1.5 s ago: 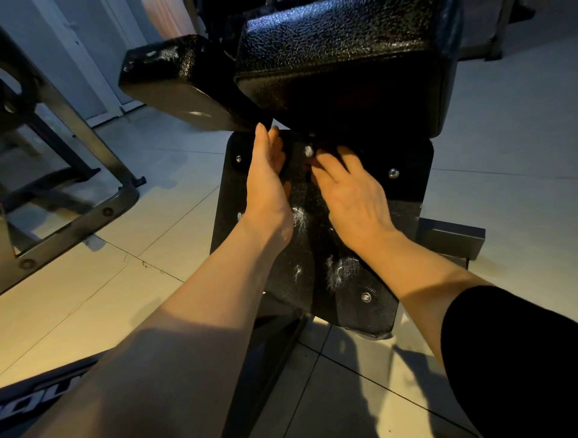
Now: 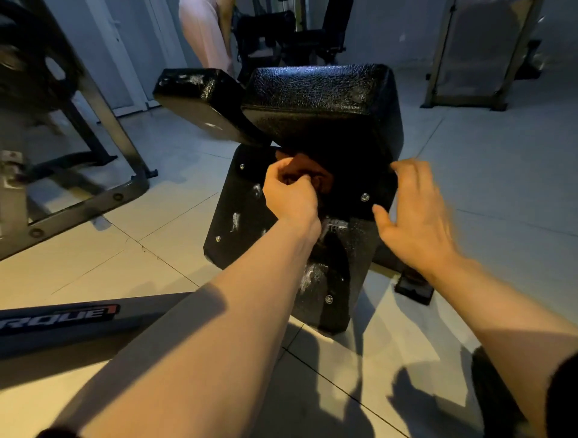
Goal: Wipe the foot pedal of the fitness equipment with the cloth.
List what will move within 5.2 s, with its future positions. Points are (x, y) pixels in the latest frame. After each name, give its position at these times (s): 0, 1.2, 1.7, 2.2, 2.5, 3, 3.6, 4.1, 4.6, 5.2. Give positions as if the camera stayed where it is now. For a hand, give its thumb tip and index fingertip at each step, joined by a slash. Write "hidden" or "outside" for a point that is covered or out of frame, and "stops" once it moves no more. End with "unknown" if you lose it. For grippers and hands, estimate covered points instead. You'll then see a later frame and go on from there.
dark reddish-brown cloth: (307, 172) (402, 176) (474, 70) (516, 40) (482, 86) (422, 132) (401, 128) (404, 118) (397, 114) (332, 96)
left hand: (303, 185)/(298, 163) (367, 192)/(382, 164) (370, 87)/(372, 59) (478, 32)/outside (456, 8)/(453, 8) (375, 92)/(368, 102) (399, 133)/(375, 118) (419, 109)/(408, 105) (416, 103)/(413, 118) (324, 85)/(322, 87)
right hand: (375, 206)/(391, 166) (408, 216)/(400, 142) (491, 66)/(493, 45) (568, 17)/outside outside (428, 112)/(406, 105) (378, 101)/(369, 99) (367, 92)/(363, 90) (371, 95)/(375, 94) (321, 80)/(325, 81)

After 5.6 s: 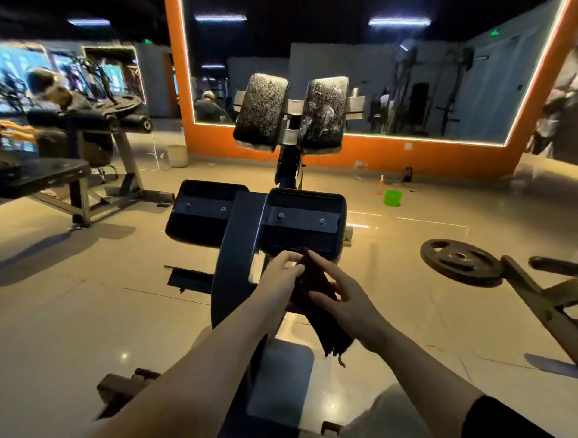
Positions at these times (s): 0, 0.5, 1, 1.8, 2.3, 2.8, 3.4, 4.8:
dark reddish-brown cloth: (318, 303) (369, 270) (350, 218) (342, 240) (341, 253) (371, 241) (349, 217) (346, 239)
left hand: (301, 266)/(309, 260) (347, 252)/(348, 243) (337, 253)/(326, 233) (345, 249)/(332, 235) (355, 252)/(344, 243) (368, 235)/(368, 233) (349, 220)/(347, 210) (344, 240)/(344, 231)
right hand: (310, 292)/(308, 250) (368, 248)/(361, 228) (352, 222)/(347, 204) (351, 255)/(344, 243) (354, 267)/(349, 255) (356, 225)/(355, 210) (337, 218)/(333, 198) (337, 222)/(331, 200)

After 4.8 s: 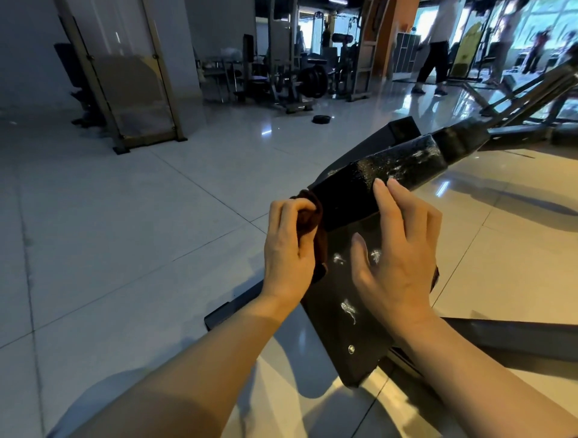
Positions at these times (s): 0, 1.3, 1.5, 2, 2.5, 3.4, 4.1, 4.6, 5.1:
dark reddish-brown cloth: (312, 230) (324, 215) (338, 210) (333, 248) (320, 260) (325, 270) (340, 222) (312, 200) (328, 191)
left hand: (312, 227)/(314, 210) (328, 222)/(327, 197) (332, 217)/(338, 192) (328, 218)/(334, 197) (315, 229)/(321, 212) (312, 245)/(317, 228) (339, 233)/(339, 212) (310, 189)/(295, 177) (323, 204)/(327, 176)
right hand: (359, 230)/(385, 183) (361, 239)/(386, 184) (363, 242)/(386, 184) (362, 242)/(385, 185) (360, 245)/(385, 187) (359, 249)/(385, 188) (365, 256)/(384, 189) (360, 258)/(384, 191) (360, 253)/(385, 191)

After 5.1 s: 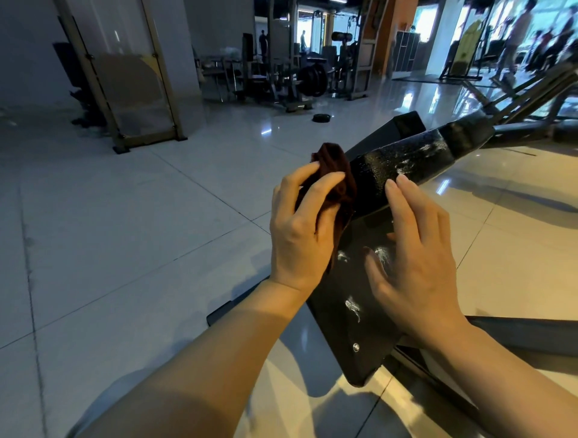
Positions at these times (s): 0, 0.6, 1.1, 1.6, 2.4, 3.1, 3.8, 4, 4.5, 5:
dark reddish-brown cloth: (335, 185) (344, 212) (355, 185) (340, 184) (293, 213) (306, 227) (351, 186) (305, 242) (310, 193) (374, 181)
left hand: (330, 199)/(334, 169) (339, 208)/(344, 187) (363, 209)/(362, 182) (343, 206)/(341, 180) (300, 222)/(296, 204) (301, 214)/(300, 194) (347, 207)/(348, 180) (292, 216)/(290, 202) (313, 204)/(311, 181) (397, 198)/(384, 171)
right hand: (367, 249)/(393, 185) (366, 247)/(393, 183) (365, 248)/(392, 184) (365, 248)/(391, 183) (360, 245)/(392, 183) (362, 247)/(393, 183) (364, 251)/(391, 184) (365, 256)/(391, 186) (366, 266)/(392, 195) (348, 245)/(390, 166)

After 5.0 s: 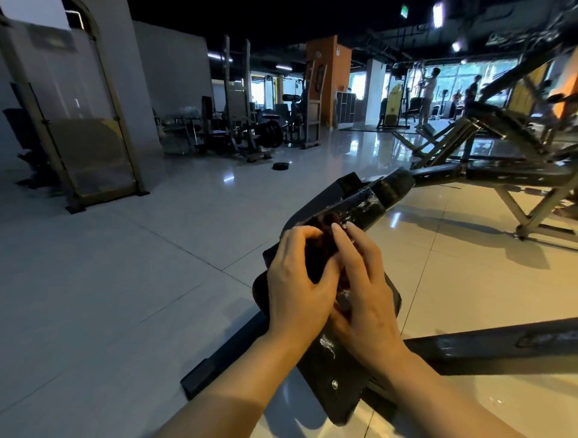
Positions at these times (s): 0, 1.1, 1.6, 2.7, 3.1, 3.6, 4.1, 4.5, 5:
dark reddish-brown cloth: (323, 239) (328, 240) (310, 235) (261, 250) (297, 233) (377, 247) (400, 242) (386, 229) (393, 217)
left hand: (340, 251)/(330, 232) (309, 266)/(312, 235) (276, 281)/(279, 246) (256, 278)/(262, 253) (272, 256)/(278, 227) (339, 263)/(332, 229) (333, 258)/(330, 229) (335, 245)/(331, 225) (344, 243)/(339, 225)
right hand: (312, 290)/(333, 229) (343, 245)/(325, 215) (311, 260)/(301, 242) (263, 280)/(256, 260) (299, 258)/(288, 242) (378, 245)/(370, 205) (349, 237)/(338, 210) (350, 228)/(327, 203) (344, 211)/(329, 195)

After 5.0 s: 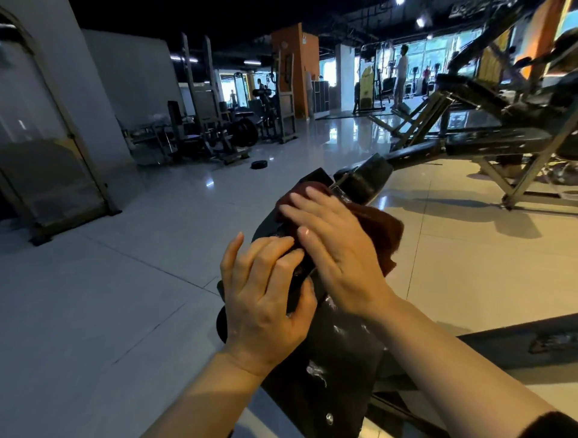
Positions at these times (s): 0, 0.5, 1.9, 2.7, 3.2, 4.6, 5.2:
dark reddish-brown cloth: (366, 226) (332, 187) (340, 182) (307, 190) (310, 203) (333, 193) (329, 191)
left hand: (307, 269)/(298, 246) (306, 269)/(299, 245) (305, 279)/(297, 244) (299, 287)/(297, 243) (300, 286)/(298, 244) (313, 285)/(302, 244) (316, 284)/(305, 243)
right hand: (302, 227)/(284, 205) (335, 198)/(323, 182) (344, 200)/(336, 177) (322, 206)/(316, 180) (320, 194)/(303, 189) (353, 207)/(341, 186) (347, 206)/(335, 182)

